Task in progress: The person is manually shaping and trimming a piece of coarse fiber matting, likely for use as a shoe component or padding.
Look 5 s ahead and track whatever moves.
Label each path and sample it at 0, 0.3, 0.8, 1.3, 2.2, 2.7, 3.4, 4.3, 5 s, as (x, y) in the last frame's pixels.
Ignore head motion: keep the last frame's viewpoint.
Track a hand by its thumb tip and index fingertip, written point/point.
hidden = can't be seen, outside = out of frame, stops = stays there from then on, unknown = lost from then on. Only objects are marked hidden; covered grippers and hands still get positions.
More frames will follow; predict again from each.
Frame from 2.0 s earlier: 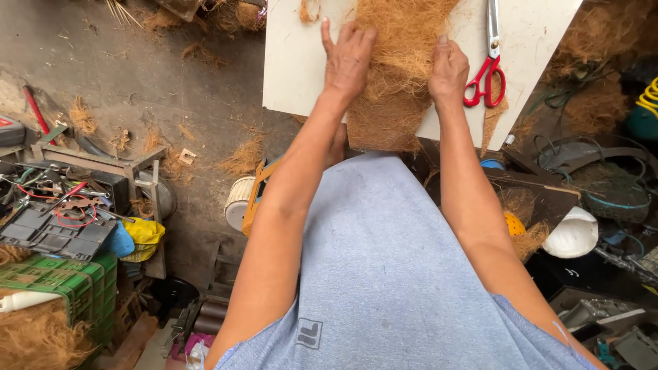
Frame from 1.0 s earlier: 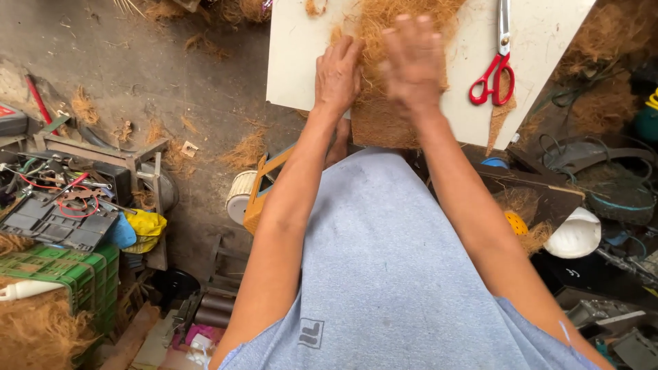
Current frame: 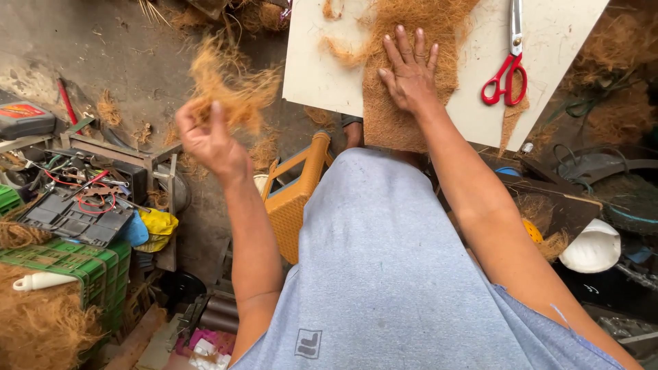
large clump of loose coconut fiber: (228, 90) (385, 75) (398, 96) (404, 97) (404, 97) (402, 99) (405, 98) (405, 104) (412, 106)
left hand: (223, 99)/(213, 103) (359, 78)/(349, 62) (368, 81)/(357, 66) (387, 94)/(385, 93) (377, 95)/(376, 95) (375, 99)/(370, 94) (386, 98)/(377, 96) (369, 88)/(365, 86) (417, 110)/(427, 93)
right hand: (380, 68)/(387, 33) (412, 68)/(410, 54) (434, 81)/(435, 84) (429, 85)/(430, 87) (431, 88)/(440, 82) (429, 94)/(436, 92) (430, 94)/(432, 89) (446, 95)/(458, 95) (433, 97)/(436, 98)

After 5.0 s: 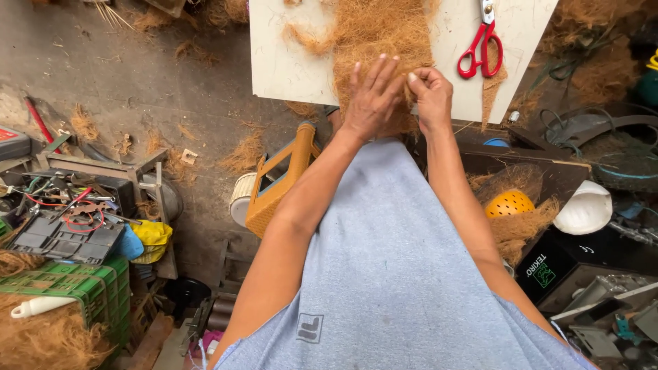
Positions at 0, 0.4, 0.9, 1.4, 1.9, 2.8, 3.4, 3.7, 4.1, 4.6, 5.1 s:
large clump of loose coconut fiber: (389, 87) (392, 80) (398, 74) (394, 72) (391, 70) (379, 70) (379, 70) (379, 70) hidden hidden hidden
small tuft of coconut fiber: (308, 41) (308, 41) (308, 41) (308, 41) (308, 41) (308, 41) (306, 40) (307, 51) (362, 78) (365, 65) (369, 62)
left hand: (394, 91)/(402, 72) (397, 79)/(402, 64) (390, 70)/(392, 77) (384, 79)/(387, 77) (392, 63)/(393, 70) (309, 66)/(314, 48) (289, 53)/(292, 46) (297, 58)/(299, 54) (355, 76)/(356, 75) (360, 55)/(358, 67) (333, 52)/(336, 59)
right hand: (409, 76)/(412, 76) (413, 71)/(414, 72) (432, 57)/(432, 62) (421, 56)/(420, 58) (414, 54)/(415, 58) (444, 62)/(442, 47) (356, 84)/(362, 50) (361, 78)/(365, 50) (366, 66)/(367, 69) (380, 66)/(381, 71) (399, 44)/(404, 51)

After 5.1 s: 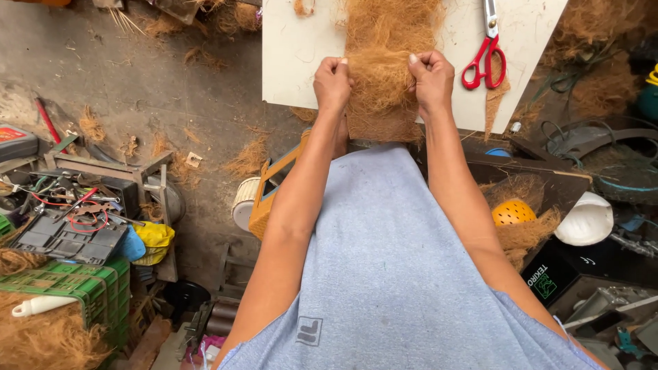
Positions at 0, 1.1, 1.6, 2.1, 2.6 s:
left hand: (345, 64)/(348, 71) (366, 54)/(366, 55) (361, 49)/(355, 47) (371, 88)/(354, 73) (346, 84)/(343, 67)
right hand: (409, 58)/(414, 64) (408, 62)/(410, 68) (431, 53)/(431, 66) (388, 85)/(392, 85) (411, 77)/(416, 84)

